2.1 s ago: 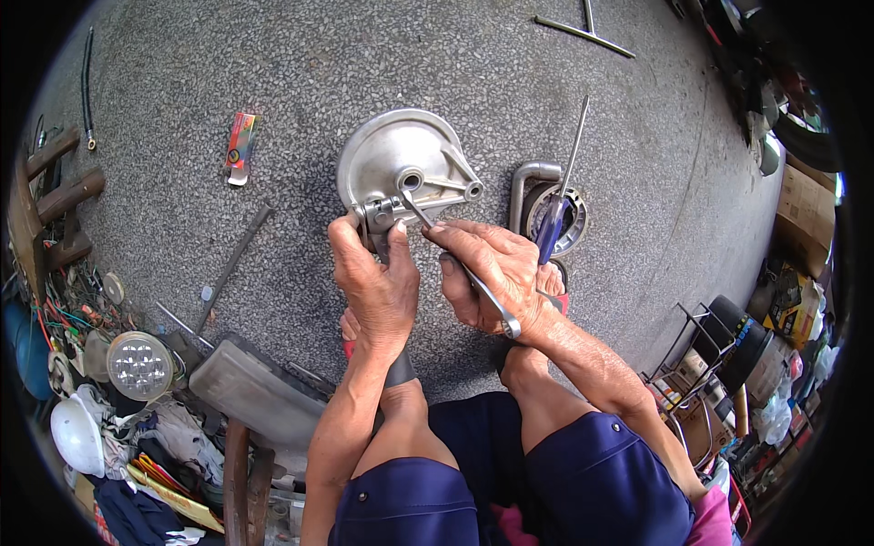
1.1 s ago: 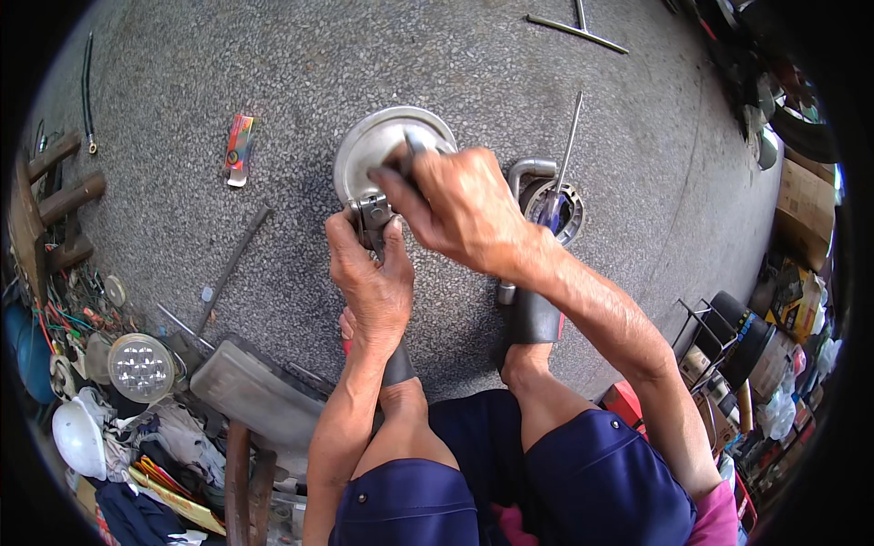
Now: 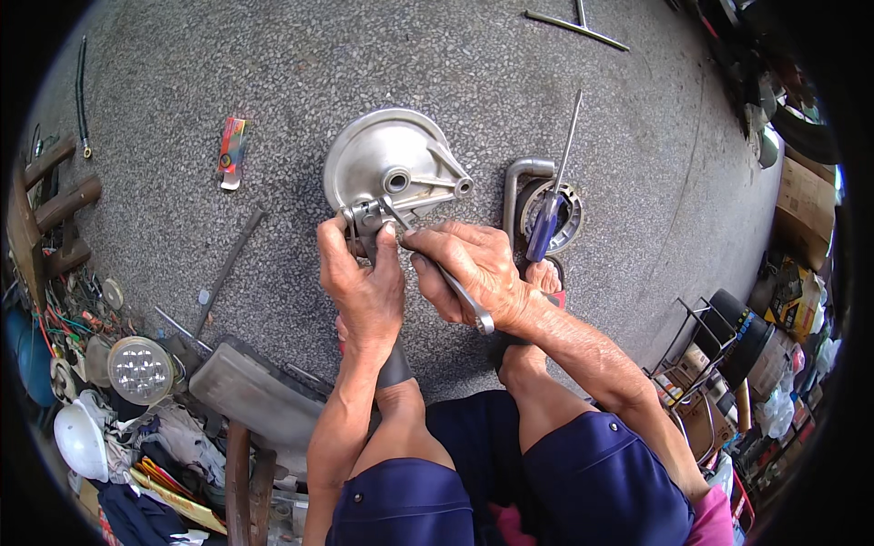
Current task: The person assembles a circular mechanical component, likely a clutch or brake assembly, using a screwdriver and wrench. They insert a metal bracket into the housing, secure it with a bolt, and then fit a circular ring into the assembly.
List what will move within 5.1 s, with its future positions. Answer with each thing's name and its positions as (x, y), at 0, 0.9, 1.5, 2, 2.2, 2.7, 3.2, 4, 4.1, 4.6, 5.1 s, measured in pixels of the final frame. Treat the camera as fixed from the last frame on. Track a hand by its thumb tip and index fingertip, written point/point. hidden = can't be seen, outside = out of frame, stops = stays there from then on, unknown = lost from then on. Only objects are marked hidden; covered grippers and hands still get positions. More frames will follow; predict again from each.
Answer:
round silver brake backing plate with lever arm: (388, 167) (373, 175) (389, 168) (388, 168) (388, 167) (374, 171) (387, 168) (380, 162) (387, 163) (387, 164) (366, 164)
large silver combination wrench: (437, 265) (366, 109) (438, 256) (430, 268) (429, 236) (413, 115) (427, 273) (434, 193) (439, 239) (423, 276) (353, 138)
right hand: (421, 253)/(412, 235) (357, 137)/(382, 136) (414, 269)/(412, 233) (422, 284)/(413, 251) (399, 246)/(401, 216) (388, 124)/(393, 130) (412, 262)/(400, 247) (400, 198)/(406, 180) (402, 239)/(405, 215) (413, 291)/(407, 254) (356, 190)/(378, 183)

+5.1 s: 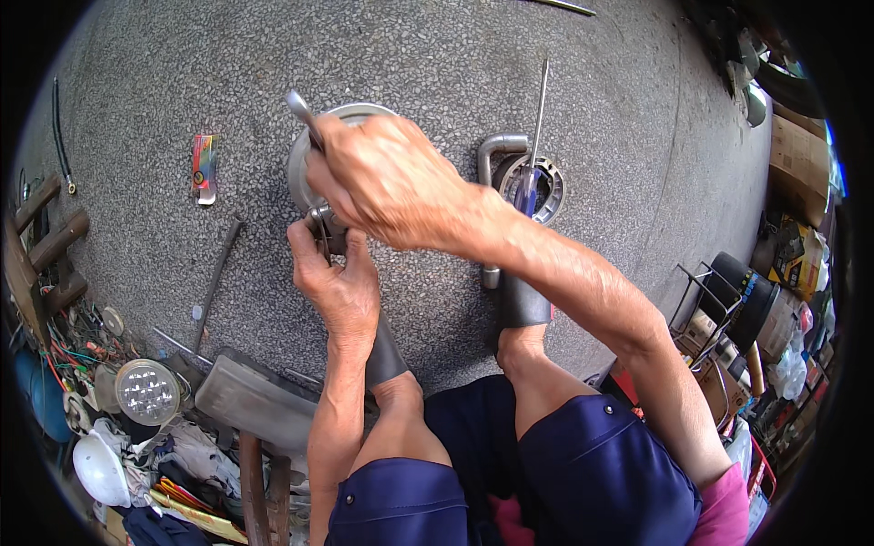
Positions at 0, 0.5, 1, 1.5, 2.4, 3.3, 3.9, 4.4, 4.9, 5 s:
round silver brake backing plate with lever arm: (335, 161) (353, 159) (355, 158) (356, 158) (348, 167) (351, 176) (339, 186) (354, 274) (351, 257) (350, 255)
large silver combination wrench: (315, 136) (417, 191) (400, 269) (401, 253) (409, 177) (365, 292) (346, 156) hidden hidden hidden
left hand: (359, 225)/(333, 226) (357, 221)/(335, 225) (360, 221)/(337, 222) (358, 220)/(333, 221) (366, 231)/(342, 232) (375, 244)/(342, 242) (365, 241)/(337, 247) (386, 266)/(345, 267) (388, 259)/(343, 266) (389, 259)/(343, 267)
right hand: (324, 188)/(346, 178) (383, 191)/(378, 181) (390, 284)/(380, 252) (400, 280)/(388, 248) (366, 182)/(370, 170) (342, 270)/(360, 252) (300, 162)/(344, 159) (320, 192)/(327, 189) (336, 201)/(341, 204) (336, 199)/(339, 202)

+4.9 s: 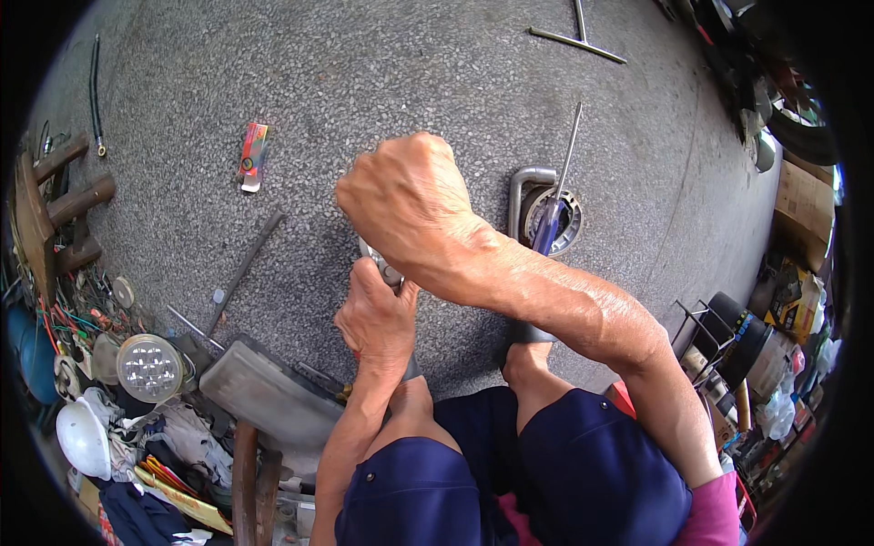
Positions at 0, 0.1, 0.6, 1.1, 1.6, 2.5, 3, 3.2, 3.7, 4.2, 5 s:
round silver brake backing plate with lever arm: (384, 262) (383, 261) (393, 245) (399, 243) (397, 243) (407, 240) (403, 253) (417, 249) (444, 224) (462, 220) (418, 244)
large silver combination wrench: hidden hidden hidden (410, 245) (410, 243) (420, 239) (425, 270) (435, 270) (471, 241) (492, 233) (498, 186)
small dark combination wrench: hidden hidden hidden hidden hidden hidden hidden (375, 291) (385, 257) (383, 242) (308, 263)
left hand: (417, 268)/(377, 269) (418, 268)/(377, 270) (430, 270)/(378, 266) (430, 271)/(378, 267) (429, 271)/(378, 269) (429, 273)/(379, 268) (425, 292)/(375, 278) (414, 293)/(371, 294) (395, 262)/(377, 269) (418, 256)/(384, 255) (350, 256)/(331, 272)
right hand: (384, 209)/(389, 212) (384, 207)/(388, 211) (399, 192)/(401, 194) (403, 175)/(409, 182) (399, 170)/(406, 177) (404, 167)/(412, 175) (447, 259)/(459, 257) (468, 268)/(478, 263) (495, 239)/(516, 230) (513, 232)/(531, 226) (512, 181)/(527, 185)

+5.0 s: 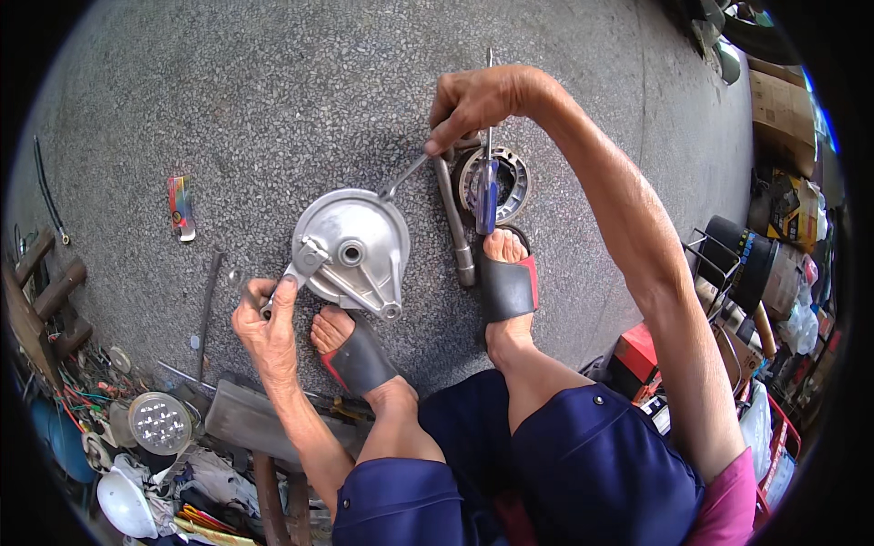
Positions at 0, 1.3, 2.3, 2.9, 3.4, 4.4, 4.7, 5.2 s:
round silver brake backing plate with lever arm: (351, 248) (317, 240) (336, 260) (329, 260) (327, 255) (330, 300) (332, 301) (346, 321)
large silver combination wrench: (417, 165) (381, 158) stops
small dark combination wrench: (250, 296) (255, 315) (271, 303) (268, 312) (259, 310) (239, 304) stops
left hand: (285, 279)/(277, 298) (274, 289)/(294, 311) (282, 299)/(296, 312) (310, 304)/(296, 308) (251, 307)/(264, 320) (285, 305)/(279, 271) (288, 309)/(282, 269) (300, 322)/(312, 267)
right hand: (427, 156)/(449, 154) (360, 265)/(374, 287) (374, 288)/(397, 302) (367, 288)/(389, 300) (393, 251)/(422, 249) (411, 362)/(378, 353) (417, 361)/(398, 351) (385, 215)/(380, 236)

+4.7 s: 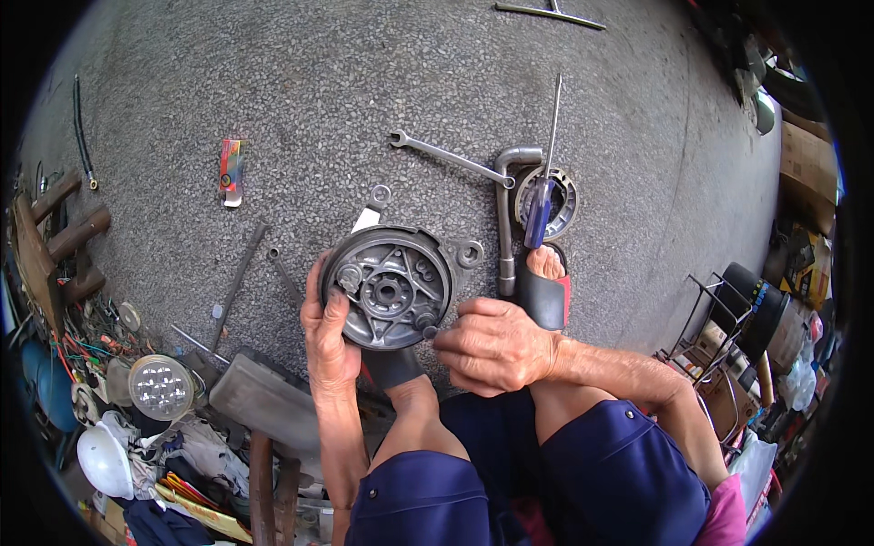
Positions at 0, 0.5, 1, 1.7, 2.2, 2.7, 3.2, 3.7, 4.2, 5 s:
round silver brake backing plate with lever arm: (386, 288) (405, 309) (398, 288) (396, 235) stops
blue-handled screwdriver: (549, 169) (549, 169) (549, 169) (561, 155) (610, 177) stops
ring of brake shoes: (545, 202) (545, 202) (545, 202) (545, 202) (546, 202) (548, 216) (474, 244) (465, 256) (496, 300) (465, 294)
left hand: (336, 290)/(331, 250) (352, 305)/(363, 252) (409, 257)/(411, 243) (398, 194)/(383, 173) (328, 244)/(335, 243) (460, 259)/(455, 240) (432, 270)/(436, 250) (426, 264)/(431, 255) (455, 345)/(450, 282) (432, 306)/(438, 291)
right hand: (457, 360)/(443, 348) (450, 214)/(437, 234) (463, 254)/(457, 269) (549, 200)/(573, 204) (560, 203)/(579, 190) (568, 221)/(570, 220) (511, 232)/(503, 232) (505, 252)/(499, 253) (495, 262)/(485, 263) (482, 254)/(470, 244)

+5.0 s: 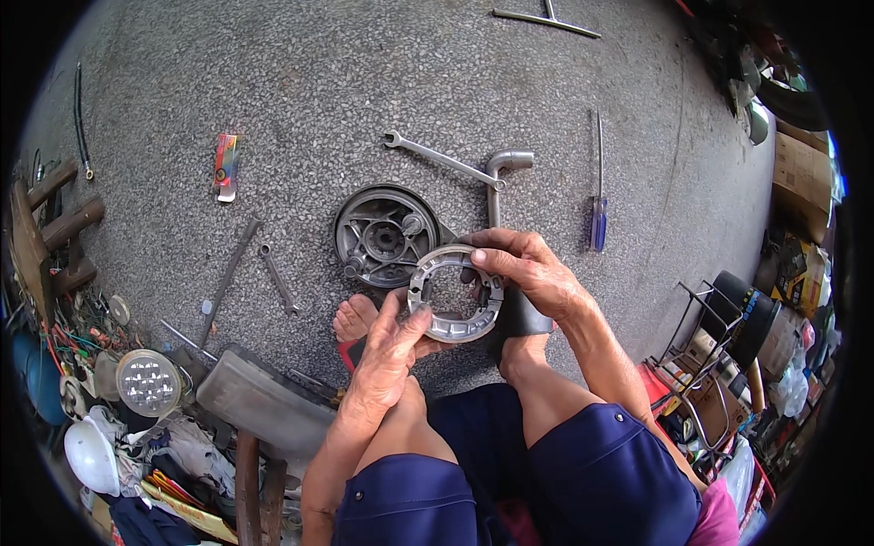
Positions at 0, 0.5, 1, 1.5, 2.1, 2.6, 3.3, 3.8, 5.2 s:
round silver brake backing plate with lever arm: (386, 236) (386, 236) (386, 236) (375, 226) (384, 235) (422, 248) stops
ring of brake shoes: (455, 293) (443, 289) (443, 294) (388, 299) (394, 318) (386, 305) (368, 303) (421, 320) (412, 302)
left hand: (421, 305)/(427, 291) (400, 297)/(413, 292) (414, 303)/(419, 289) (353, 309)/(369, 303) (362, 324)/(366, 304) (356, 313)/(369, 306) (341, 314)/(356, 306) (387, 307)/(384, 310) (391, 305)/(379, 290)
right hand: (473, 255)/(461, 246) (472, 263)/(456, 241) (466, 277)/(458, 248) (352, 284)/(391, 241) (400, 207)/(430, 204) (458, 229)/(481, 245) (485, 275)/(503, 269) (406, 288)/(434, 277) (438, 345)/(414, 311)

